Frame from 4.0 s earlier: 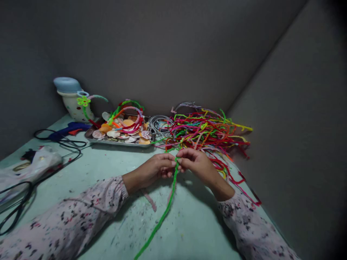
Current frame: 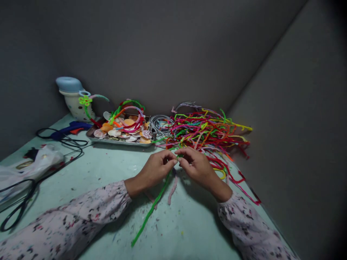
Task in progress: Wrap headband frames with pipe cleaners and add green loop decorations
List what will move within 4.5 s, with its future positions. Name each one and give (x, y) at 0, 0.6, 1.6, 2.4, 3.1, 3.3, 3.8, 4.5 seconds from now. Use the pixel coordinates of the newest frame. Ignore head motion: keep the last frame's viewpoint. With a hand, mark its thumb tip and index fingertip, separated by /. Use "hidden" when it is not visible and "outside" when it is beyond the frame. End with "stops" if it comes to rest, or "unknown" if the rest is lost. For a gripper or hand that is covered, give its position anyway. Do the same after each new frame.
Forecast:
green pipe cleaner: (158, 198) (164, 200) (166, 203) (164, 203) (164, 200) (166, 201) (163, 204) (157, 204)
right hand: (181, 159)/(175, 154) (180, 159)/(177, 151) (178, 161)/(176, 157) (175, 158)/(174, 154) (178, 156)/(176, 151) (178, 156)/(176, 151) (177, 158)/(177, 162) (177, 162)/(176, 156)

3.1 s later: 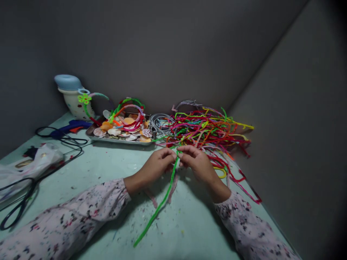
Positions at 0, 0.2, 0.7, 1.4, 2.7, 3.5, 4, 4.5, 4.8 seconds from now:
green pipe cleaner: (165, 199) (166, 200) (163, 202) (158, 203) (158, 201) (162, 201) (161, 202) stops
left hand: (178, 157)/(177, 161) (180, 160)/(177, 162) (178, 157)/(175, 161) (173, 162)/(174, 166) (175, 160)/(174, 164) stops
right hand: (178, 155)/(177, 150) (179, 155)/(176, 150) (177, 157)/(177, 161) (177, 161)/(176, 155) (178, 158)/(177, 151) (177, 157)/(179, 157) (175, 157)/(176, 157) stops

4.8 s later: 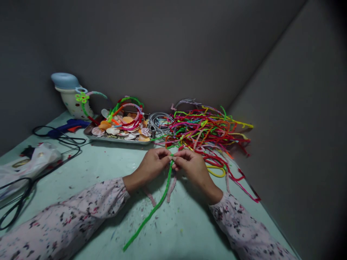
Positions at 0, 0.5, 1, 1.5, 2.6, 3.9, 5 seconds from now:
green pipe cleaner: (160, 204) (157, 198) (162, 197) (160, 196) (192, 183) (190, 202) (193, 207)
pastel wrapped headband: (175, 175) (176, 177) (175, 176) (175, 178) (178, 155) (175, 160) (173, 157)
left hand: (172, 157)/(173, 161) (173, 153)/(172, 155) (173, 154)/(175, 157) (171, 154)/(172, 157) (165, 153)/(163, 154) (177, 152)/(176, 149) (173, 156)/(172, 150)
right hand: (173, 156)/(174, 157) (171, 157)/(174, 152) (172, 158)/(174, 153) (170, 159)/(173, 151) (187, 148)/(188, 143) (176, 156)/(175, 151) (175, 158)/(175, 150)

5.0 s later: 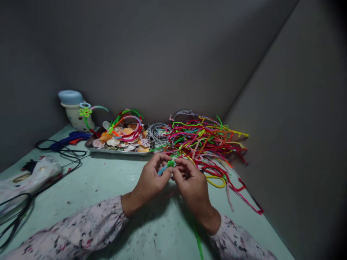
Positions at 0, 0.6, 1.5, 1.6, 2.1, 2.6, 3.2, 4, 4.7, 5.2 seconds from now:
green pipe cleaner: (192, 220) (194, 223) (193, 204) (193, 208) (194, 215) (194, 211) (197, 207) (195, 200) (192, 201) (191, 205)
pastel wrapped headband: (172, 168) (173, 168) (184, 168) (187, 172) (193, 183) (191, 181) (191, 176) (194, 184) (190, 179) (192, 182)
left hand: (172, 167)/(171, 161) (173, 165)/(170, 167) (178, 165)/(173, 169) (179, 168)/(175, 171) (186, 178)/(179, 180) (183, 175)/(177, 178) (182, 171)/(176, 171) (180, 165)/(176, 169) (180, 167)/(175, 173) (178, 166)/(174, 173)
right hand: (173, 168)/(174, 161) (175, 168)/(173, 161) (184, 161)/(179, 163) (183, 167)/(178, 169) (185, 193)/(179, 197) (183, 173)/(182, 175) (183, 167)/(184, 170) (183, 164)/(181, 167) (184, 165)/(184, 171) (183, 170)/(182, 170)

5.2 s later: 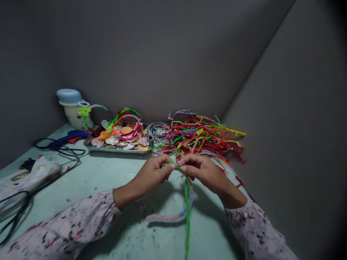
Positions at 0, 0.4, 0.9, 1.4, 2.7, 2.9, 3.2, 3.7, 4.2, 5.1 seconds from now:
green pipe cleaner: (188, 202) (187, 204) (189, 204) (190, 201) (188, 204) (184, 205) (183, 204) (182, 204) stops
pastel wrapped headband: (189, 180) (188, 181) (190, 184) (189, 181) (188, 179) (188, 180) (190, 182) (189, 185) (192, 190) (193, 206)
left hand: (176, 165)/(172, 171) (176, 164)/(171, 172) (176, 165)/(171, 173) (177, 169)/(176, 170) (176, 172)/(174, 174) (176, 172)/(173, 175) (176, 171)/(174, 174) (175, 172)/(173, 174) (176, 169)/(175, 174) (178, 168)/(176, 169)

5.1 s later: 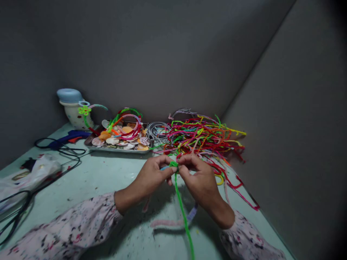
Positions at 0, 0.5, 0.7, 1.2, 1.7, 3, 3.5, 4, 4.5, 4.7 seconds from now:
green pipe cleaner: (181, 205) (182, 206) (167, 206) (169, 206) (170, 205) (171, 202) (172, 203) (170, 204) (173, 196) (174, 194)
pastel wrapped headband: (194, 207) (195, 194) (196, 196) (199, 194) (198, 196) (182, 161) (186, 164) (188, 168) (187, 168) (186, 170)
left hand: (178, 168)/(177, 169) (178, 169)/(177, 169) (177, 169)/(177, 171) (177, 169)/(180, 168) (177, 171)/(179, 174) (172, 159)/(172, 163) (175, 161)/(176, 162) (175, 163)/(179, 162) (173, 162)/(177, 161) (173, 165)/(176, 166)
right hand: (182, 166)/(178, 163) (180, 163)/(180, 169) (180, 164)/(180, 171) (180, 162)/(180, 169) (179, 162)/(179, 168) (186, 163)/(183, 162) (185, 158)/(183, 161) (174, 173)/(173, 173) (178, 166)/(177, 168) (180, 166)/(178, 166)

